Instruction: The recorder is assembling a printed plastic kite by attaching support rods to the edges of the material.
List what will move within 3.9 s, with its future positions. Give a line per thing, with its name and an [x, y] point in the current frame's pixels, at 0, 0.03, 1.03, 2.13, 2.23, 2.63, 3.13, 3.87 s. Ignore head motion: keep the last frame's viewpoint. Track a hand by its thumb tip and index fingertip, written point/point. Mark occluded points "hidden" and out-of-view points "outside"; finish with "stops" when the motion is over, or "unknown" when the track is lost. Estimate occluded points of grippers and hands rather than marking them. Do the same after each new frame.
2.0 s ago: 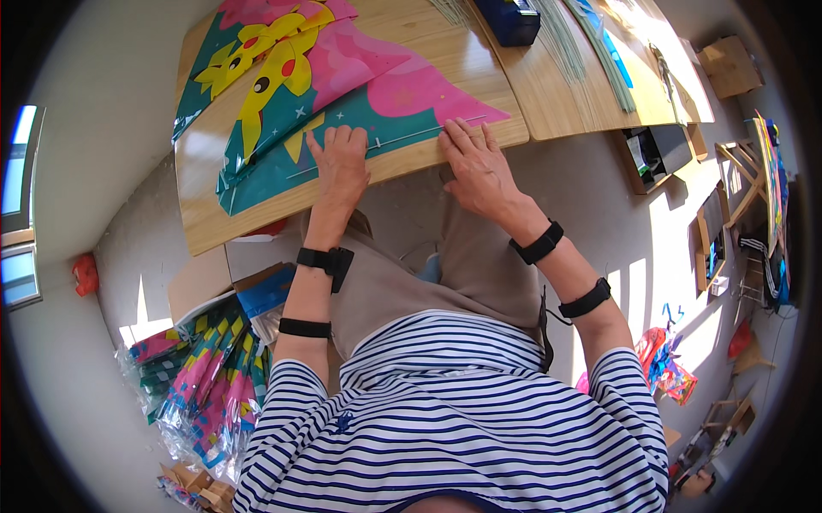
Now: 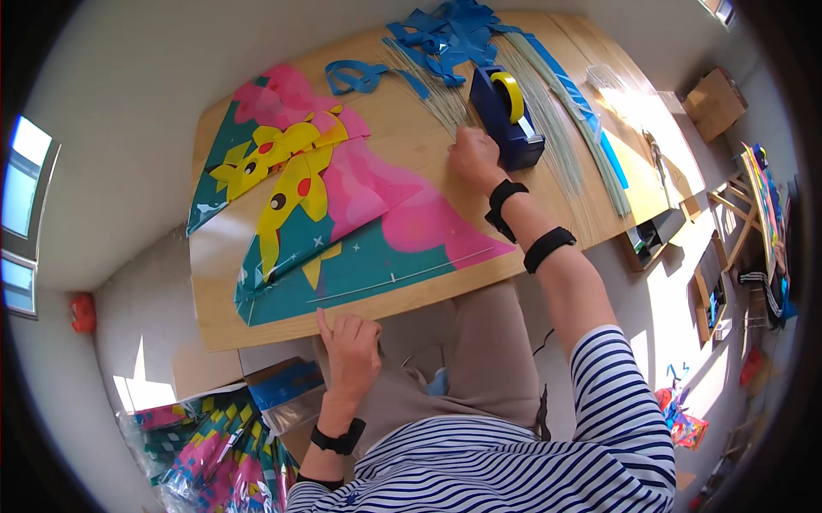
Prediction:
thin white kite rod: hidden hidden hidden [469, 100] [450, 128] [368, 273] [361, 293] [368, 301]
left hand: [374, 334]/[376, 333] [374, 335]/[376, 334] [376, 334]/[379, 332] [403, 309]/[400, 300] [390, 308]/[385, 296] [379, 279]/[380, 257] [372, 301]/[374, 298] [377, 307]/[381, 287]
right hand: [455, 149]/[460, 148] [455, 146]/[459, 145] [450, 135]/[457, 137] [497, 136]/[501, 147] [492, 166]/[498, 180] [500, 329]/[506, 341] [496, 345]/[501, 357] [487, 372]/[495, 380]

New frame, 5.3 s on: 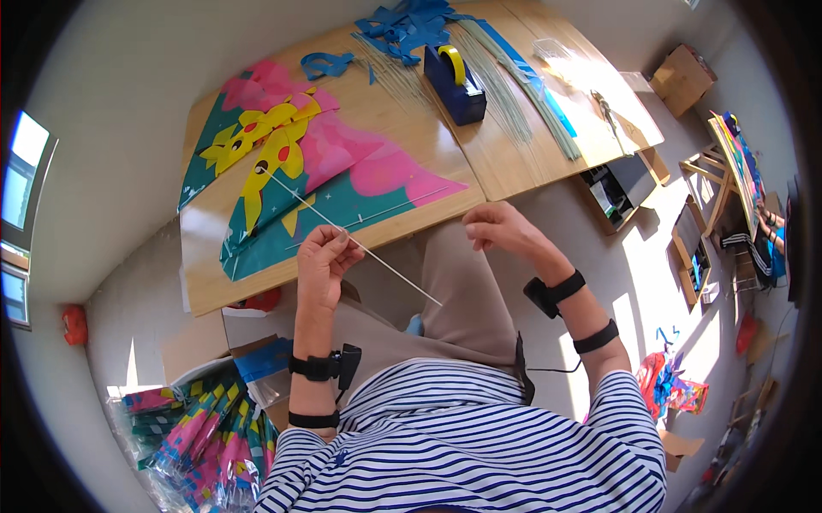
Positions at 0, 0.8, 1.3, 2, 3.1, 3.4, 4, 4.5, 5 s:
thin white kite rod: [351, 239] [347, 247] [368, 236] [519, 209] [528, 215] [529, 216] [524, 207] [456, 161] [390, 93]
strip of clear tape: hidden [467, 95] [489, 98] [550, 211] [551, 228] [550, 229] [542, 216] [531, 208] [518, 215]
left hand: [343, 234]/[341, 236] [347, 249]/[345, 248] [363, 233]/[361, 233] [517, 204]/[516, 206] [526, 208]/[525, 211] [527, 209]/[526, 209] [523, 205]/[521, 208] [455, 154]/[455, 157] [395, 83]/[393, 85]
right hand: [469, 229]/[468, 228] [471, 90]/[475, 93] [496, 103]/[499, 107] [594, 310]/[590, 313] [583, 314]/[579, 319] [582, 315]/[578, 319] [581, 320]/[579, 323] [579, 321]/[578, 324] [574, 328]/[573, 330]

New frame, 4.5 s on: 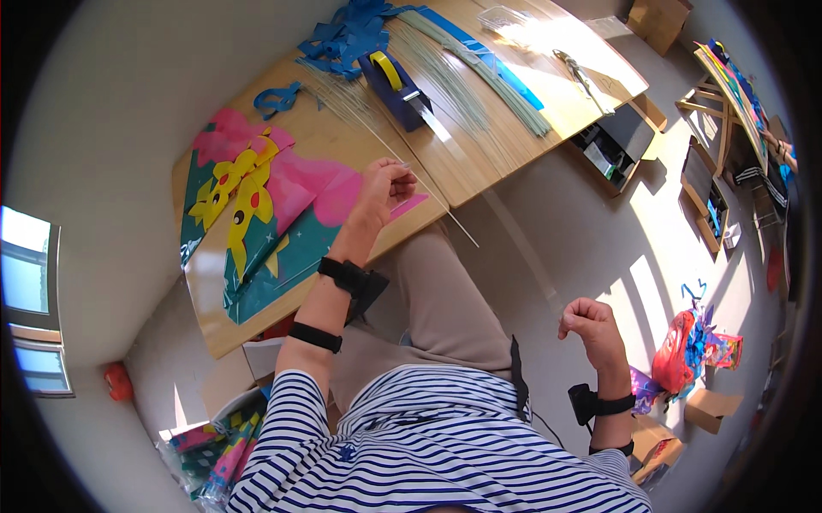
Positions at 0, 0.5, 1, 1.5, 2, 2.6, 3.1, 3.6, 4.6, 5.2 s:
thin white kite rod: [408, 172] [338, 114] hidden hidden hidden hidden [336, 135] [315, 155] [435, 201] [460, 183]
left hand: [405, 165]/[406, 168] [339, 103]/[339, 105] [384, 74]/[392, 62] [389, 69]/[376, 55] [400, 77]/[380, 51] [382, 77]/[366, 54] [334, 126]/[325, 129] [313, 135]/[315, 135] [430, 194]/[427, 184] [456, 178]/[450, 170]
right hand: [566, 318]/[566, 321] [566, 323]/[566, 324] [562, 320]/[562, 322] [550, 287]/[552, 294] [550, 291]/[550, 295] [547, 289]/[548, 290] [549, 291]/[550, 291] [545, 290]/[546, 290] stops

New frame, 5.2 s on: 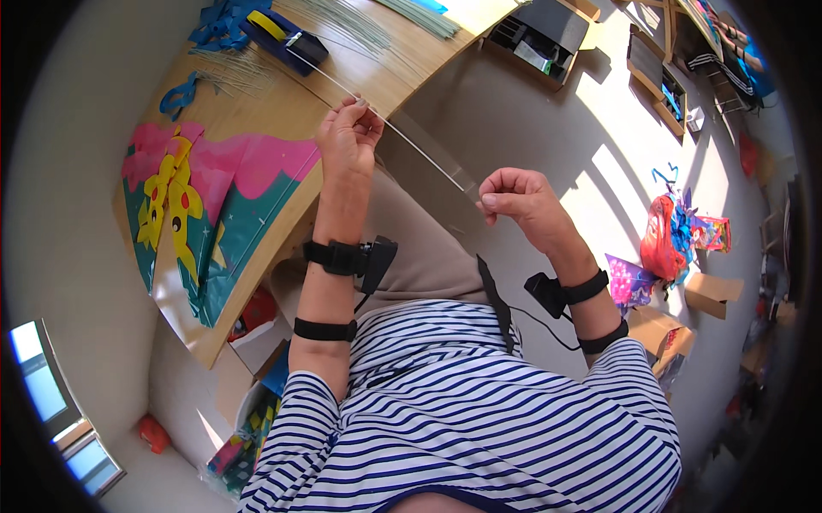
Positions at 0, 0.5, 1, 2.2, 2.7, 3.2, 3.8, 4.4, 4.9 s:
strip of clear tape: [405, 126] [406, 126] [401, 121] [399, 129] [407, 122] [412, 131] [327, 188] [246, 295] [243, 302]
left hand: [363, 104]/[355, 99] [368, 106]/[360, 100] [377, 111]/[369, 104] [306, 62]/[309, 64] [307, 52]/[309, 55] [308, 54]/[305, 56] [162, 201]/[159, 199] [174, 359]/[165, 356] [187, 366]/[184, 368]
right hand: [486, 198]/[485, 198] [488, 200]/[484, 199] [489, 201]/[487, 200] [496, 204]/[496, 203] [494, 202]/[494, 201] [505, 212]/[503, 209] [480, 204]/[478, 201] [398, 185]/[389, 177] [377, 182]/[373, 174]

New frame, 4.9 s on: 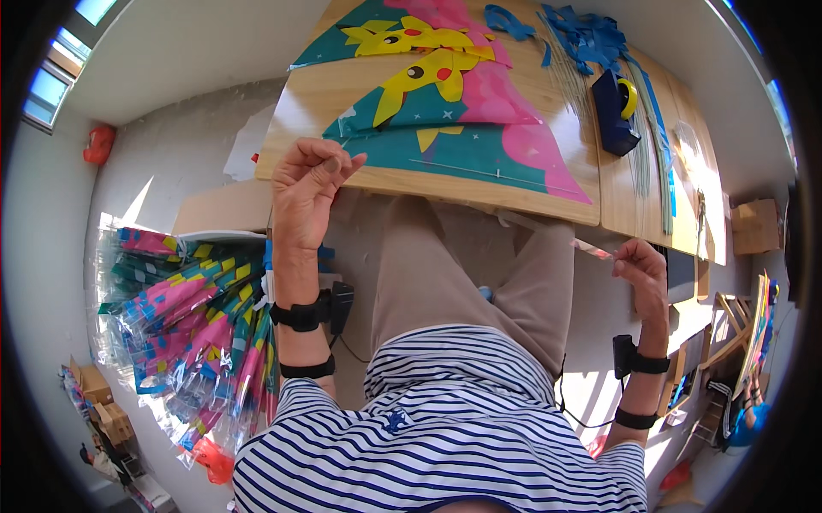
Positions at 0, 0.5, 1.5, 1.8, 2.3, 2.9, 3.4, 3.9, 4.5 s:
strip of clear tape: [495, 212] [490, 204] [491, 174] stops
left hand: [338, 162]/[330, 158] [335, 157]/[328, 146] [371, 143]/[361, 136] [371, 145]/[362, 137] [369, 146]/[360, 138] [364, 145]/[354, 138] [362, 146]/[353, 138] [363, 146]/[354, 138] [380, 151]/[369, 144]
right hand: [619, 265]/[621, 259] [619, 242]/[618, 241] [589, 193]/[588, 198] [586, 193]/[585, 195] [584, 186]/[582, 188] [580, 185]/[578, 188] [579, 185]/[576, 187] [579, 186]/[577, 188] [588, 192]/[585, 194]

